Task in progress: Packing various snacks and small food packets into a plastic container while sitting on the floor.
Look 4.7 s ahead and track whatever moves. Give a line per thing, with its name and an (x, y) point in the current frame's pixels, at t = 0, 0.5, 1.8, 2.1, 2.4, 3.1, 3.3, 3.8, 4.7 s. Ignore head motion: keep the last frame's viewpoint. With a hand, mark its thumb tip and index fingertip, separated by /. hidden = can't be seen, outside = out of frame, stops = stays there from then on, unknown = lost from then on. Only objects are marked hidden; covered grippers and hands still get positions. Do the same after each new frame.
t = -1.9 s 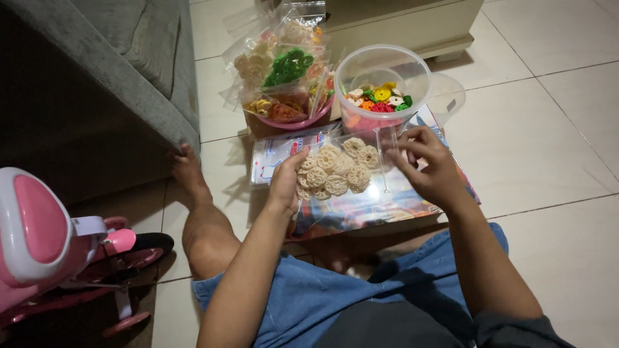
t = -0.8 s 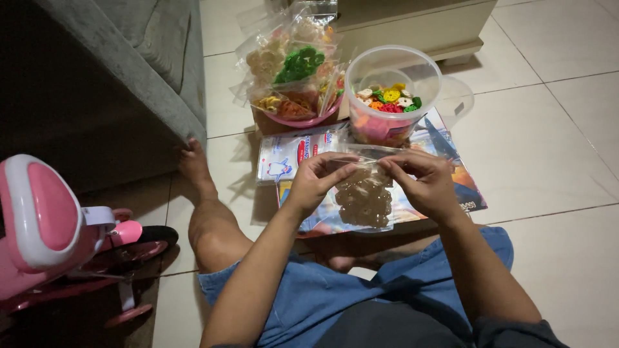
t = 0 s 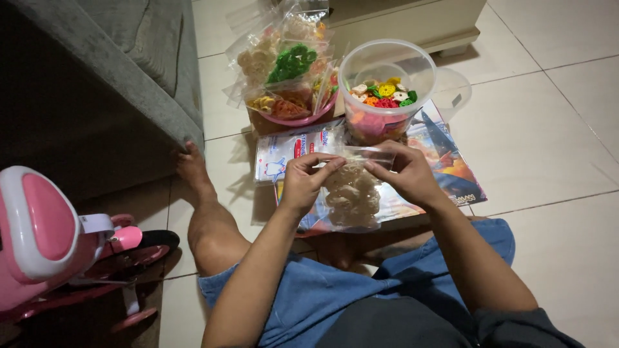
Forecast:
left hand: (343, 163)/(341, 158) (350, 173)/(350, 167) (352, 171)/(352, 169) (351, 171)/(353, 170) (351, 171)/(351, 170) (349, 171)/(351, 172) (352, 174)/(352, 175) (348, 168)/(346, 171) (348, 170)/(347, 169)
right hand: (365, 167)/(365, 157) (363, 176)/(364, 172) (364, 179)/(362, 169) (364, 178)/(362, 169) (366, 177)/(364, 171) (361, 175)/(360, 171) (358, 178)/(358, 172) (356, 175)/(355, 169) (370, 178)/(369, 174)

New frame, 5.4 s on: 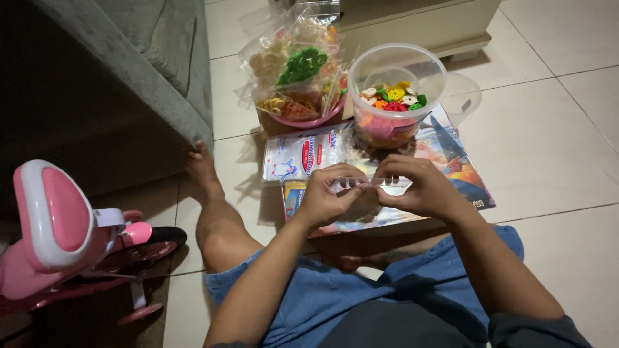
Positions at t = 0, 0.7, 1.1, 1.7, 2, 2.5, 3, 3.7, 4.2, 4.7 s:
zip bag of beige crackers: (366, 198) (367, 192) (359, 202) (358, 201) (370, 169) (371, 169) (344, 116) (309, 50) stops
left hand: (366, 189)/(367, 183) (362, 185)/(359, 174) (365, 191)/(365, 182) (361, 192)/(360, 178) (356, 186)/(357, 164) (335, 190)/(325, 156) (271, 125)/(252, 99) (272, 135)/(250, 105) (275, 136)/(247, 103) (283, 140)/(263, 102)
right hand: (373, 190)/(376, 185) (387, 181)/(388, 178) (372, 186)/(373, 177) (384, 186)/(382, 185) (402, 159)/(400, 151) (394, 171)/(398, 150) unknown

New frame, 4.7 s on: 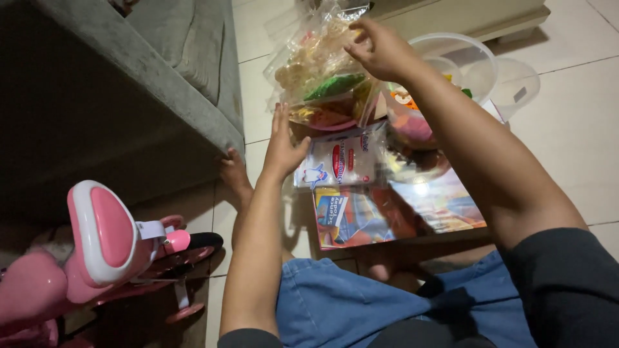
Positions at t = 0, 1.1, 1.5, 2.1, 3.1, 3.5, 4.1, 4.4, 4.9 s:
printed pack of zip bags: (336, 160) (348, 164) (355, 166) stops
clear zip bag: hidden hidden hidden hidden (398, 171) (397, 170) (399, 173) (411, 175) (434, 176)
left hand: (307, 142)/(287, 106) (350, 195)/(353, 167) (351, 195)/(359, 174) (355, 203)/(361, 171) (355, 205)/(361, 171) (357, 204)/(360, 170) (358, 206)/(360, 171) (358, 206)/(361, 171) (385, 188)/(384, 139)
right hand: (348, 49)/(354, 27) (382, 175)/(380, 166) (374, 179)/(388, 179) (388, 177)/(389, 172) (408, 163)/(415, 163) (407, 163)/(410, 166) (412, 166)/(413, 165) (433, 171)/(440, 160) (473, 171)/(473, 174)

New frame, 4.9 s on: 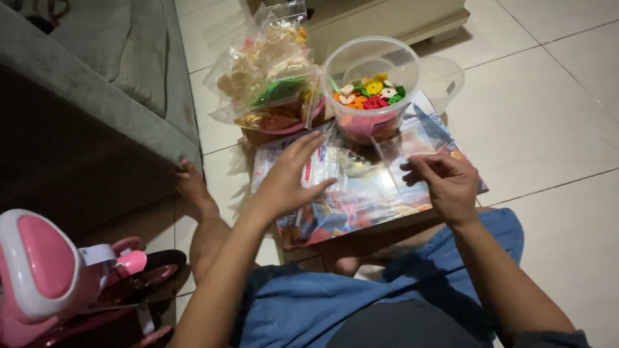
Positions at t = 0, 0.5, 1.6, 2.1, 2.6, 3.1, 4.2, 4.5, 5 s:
clear zip bag: (379, 169) (356, 182) (349, 186) (352, 191) (353, 196) (312, 156) (316, 159) (319, 158) (331, 165)
red flower-shaped cracker: hidden hidden hidden hidden hidden hidden hidden (362, 103) (348, 154)
left hand: (333, 186)/(326, 138) (373, 223)/(354, 160) (369, 212)/(348, 154) (369, 219)/(352, 159) (374, 229)/(354, 156) (331, 167)/(297, 129) (337, 171)/(299, 132) (342, 176)/(299, 131) (352, 185)/(311, 132)
right hand: (412, 160)/(413, 163) (349, 182)/(373, 197) (372, 172)/(365, 191) (370, 191)/(372, 169) (361, 182)/(361, 174) (367, 95)/(366, 87) (365, 98)/(369, 93) (358, 114)/(366, 94) (355, 162)/(357, 139)

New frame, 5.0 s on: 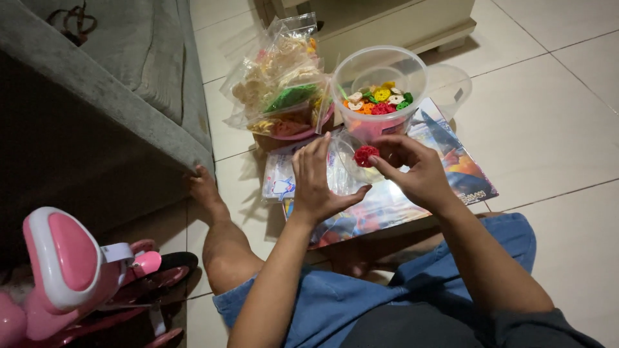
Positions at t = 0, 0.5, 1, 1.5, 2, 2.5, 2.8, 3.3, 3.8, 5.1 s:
clear zip bag: (348, 166) (350, 171) (339, 163) (333, 161) (338, 166) (345, 169) (347, 173) (352, 166) (347, 159) (318, 149)
red flower-shaped cracker: (366, 156) (354, 179) (331, 188) (328, 185) (328, 190) (330, 194) (332, 192) (323, 187) (316, 183) hidden
red flower-shaped cracker: hidden hidden hidden hidden (376, 112) (372, 155) (358, 178) (351, 176) (336, 166) (302, 173)
left hand: (368, 186)/(330, 134) (369, 195)/(338, 137) (363, 186)/(323, 133) (355, 180)/(316, 135) (360, 188)/(320, 136) (366, 195)/(329, 138) (367, 197)/(336, 140) (369, 199)/(317, 130) (311, 151)/(303, 151) (335, 168)/(291, 127)
right hand: (372, 163)/(374, 141) (384, 166)/(370, 159) (379, 101)/(382, 91) (375, 119)/(374, 116) (377, 121)/(379, 104) (380, 166)/(380, 151) (368, 170)/(363, 164) (370, 178)/(370, 179) (368, 169)/(363, 167) (359, 73)/(356, 79)

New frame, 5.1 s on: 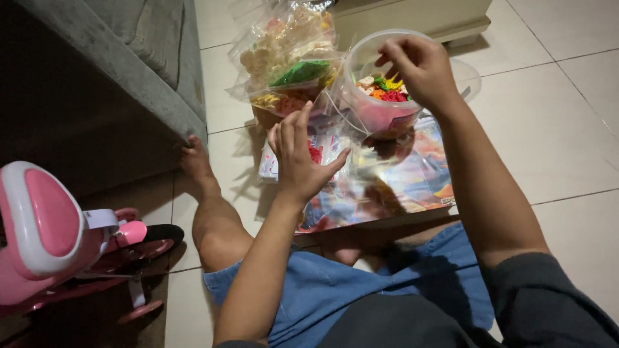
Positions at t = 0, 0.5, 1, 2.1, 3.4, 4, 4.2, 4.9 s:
clear zip bag: (335, 130) (342, 133) (348, 135) (360, 144) (345, 127) (349, 127) (355, 134) (359, 140)
red flower-shaped cracker: hidden hidden (384, 114) (340, 160) (321, 138) (323, 138) (329, 142) (334, 147)
red flower-shaped cracker: hidden hidden hidden hidden hidden (414, 69) (404, 111) (364, 140)
left hand: (349, 152)/(310, 104) (349, 157)/(315, 107) (355, 165)/(326, 109) (369, 170)/(344, 117) (288, 124)/(295, 122) (294, 122)/(302, 121) (299, 123)/(307, 123) (304, 128)/(315, 126)
right hand: (387, 54)/(381, 61) (373, 102)/(373, 100) (389, 116)/(391, 98) (368, 162)/(371, 158) (384, 102)/(393, 101) (419, 68)/(428, 60) (415, 109)/(423, 100) (391, 142)/(386, 127)

